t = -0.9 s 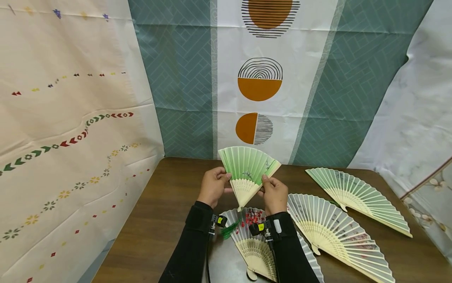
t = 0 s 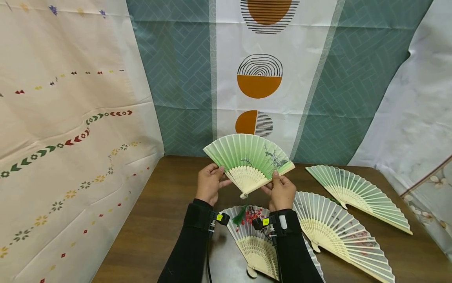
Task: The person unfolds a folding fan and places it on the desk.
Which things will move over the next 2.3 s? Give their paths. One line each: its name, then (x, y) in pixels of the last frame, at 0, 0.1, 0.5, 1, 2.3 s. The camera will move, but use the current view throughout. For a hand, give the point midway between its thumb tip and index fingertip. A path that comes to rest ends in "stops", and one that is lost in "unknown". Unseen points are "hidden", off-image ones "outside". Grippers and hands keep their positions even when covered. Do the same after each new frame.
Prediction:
green folding fan with tassel: (248, 161) (247, 159) (247, 154) (242, 148) hidden
left hand: (223, 168) (222, 166) (218, 163) (212, 163) unknown

